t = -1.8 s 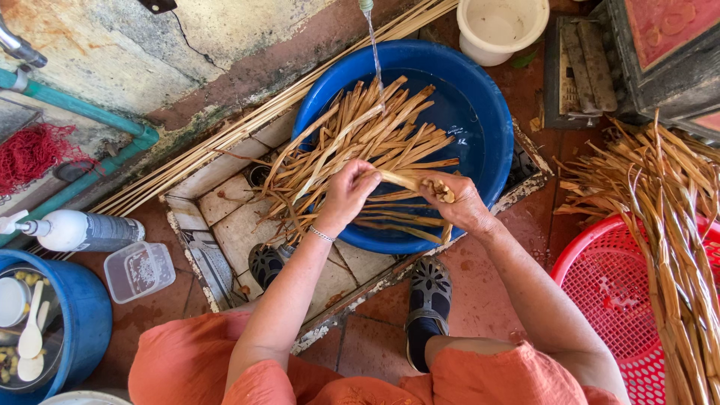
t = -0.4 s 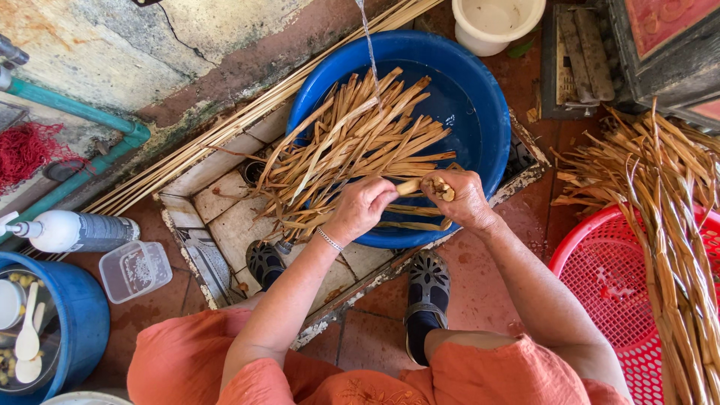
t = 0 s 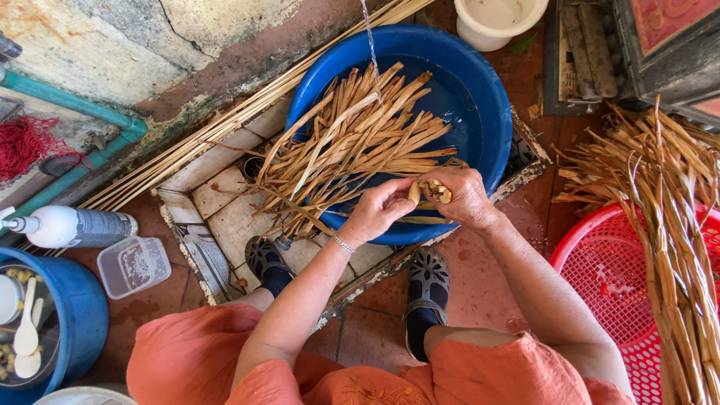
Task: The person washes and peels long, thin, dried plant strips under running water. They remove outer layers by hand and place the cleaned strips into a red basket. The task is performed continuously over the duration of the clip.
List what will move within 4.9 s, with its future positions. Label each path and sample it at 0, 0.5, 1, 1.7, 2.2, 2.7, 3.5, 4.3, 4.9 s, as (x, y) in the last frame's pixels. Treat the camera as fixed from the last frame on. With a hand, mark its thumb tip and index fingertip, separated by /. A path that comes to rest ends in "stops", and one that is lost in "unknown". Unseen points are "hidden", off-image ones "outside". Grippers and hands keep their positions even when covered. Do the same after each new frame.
bunch of long dried plant strips: (421, 196) (423, 194) (429, 176) (438, 193) (450, 185) (480, 134) (392, 181) (396, 185) (465, 147)
left hand: (412, 203)/(415, 183) (415, 192)/(412, 186) (405, 178)/(403, 166) (415, 205)/(412, 200) (443, 223)/(420, 148) (400, 180)/(391, 176) (358, 200)/(355, 191) (357, 200)/(361, 192) (364, 200)/(356, 190)
right hand: (421, 193)/(421, 178) (422, 194)/(419, 181) (445, 152)/(436, 148) (477, 137)/(466, 138) (510, 102)/(503, 128) (706, 6)/(651, 70) (430, 178)/(426, 169) (435, 159)/(444, 152) (565, 117)/(557, 125)

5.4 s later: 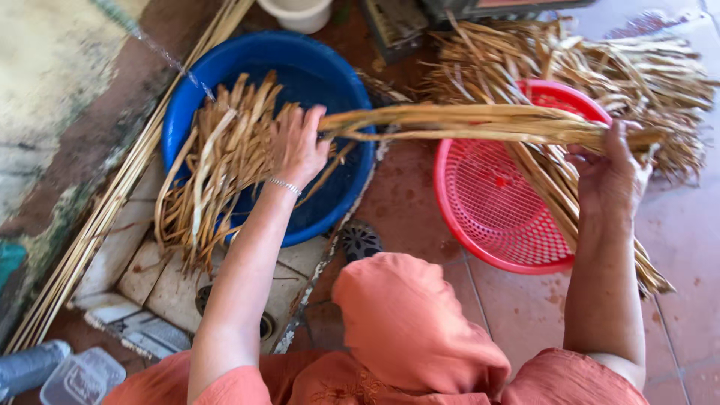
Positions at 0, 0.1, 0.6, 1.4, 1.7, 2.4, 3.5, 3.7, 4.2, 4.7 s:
bunch of long dried plant strips: (478, 121) (520, 120) (559, 180) (557, 171) stops
small bunch of dried plant strips: hidden hidden hidden hidden hidden hidden hidden hidden (284, 150) (263, 161)
left hand: (327, 143)/(323, 112) (368, 125)/(366, 71) (352, 131)/(350, 116) (280, 189)/(277, 177) (249, 197)/(244, 183) (235, 217)/(229, 206) (342, 202)/(341, 185) (337, 205)/(335, 190) (287, 163)/(293, 168) (250, 153)/(245, 138)
right hand: (618, 130)/(616, 126) (675, 161)/(661, 160) (686, 268)/(677, 263) (514, 213)/(577, 149) (512, 188)/(543, 134) (522, 182)/(564, 137) (349, 129)/(335, 102) (360, 131)/(352, 114) (281, 142)/(297, 130) (287, 160)/(282, 162)

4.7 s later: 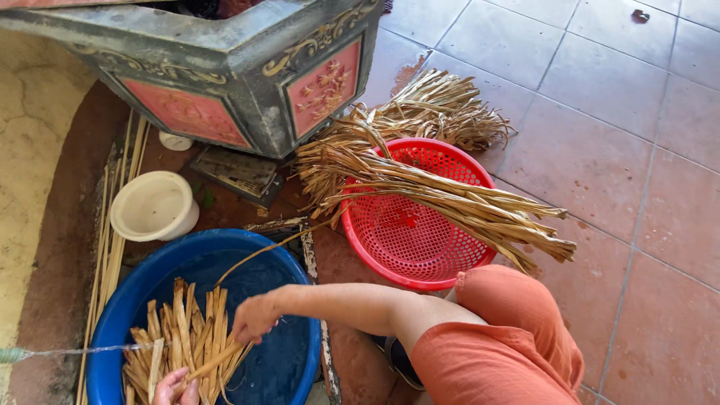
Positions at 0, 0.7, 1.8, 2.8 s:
small bunch of dried plant strips: (216, 360) (223, 340) (231, 336) (232, 335)
left hand: (199, 364)/(185, 354) (194, 335)/(178, 325) (219, 347)/(230, 346) (232, 334)/(230, 329)
right hand: (237, 342)/(235, 346) (240, 339)/(231, 336) (236, 327)/(237, 326) (231, 332)/(232, 332)

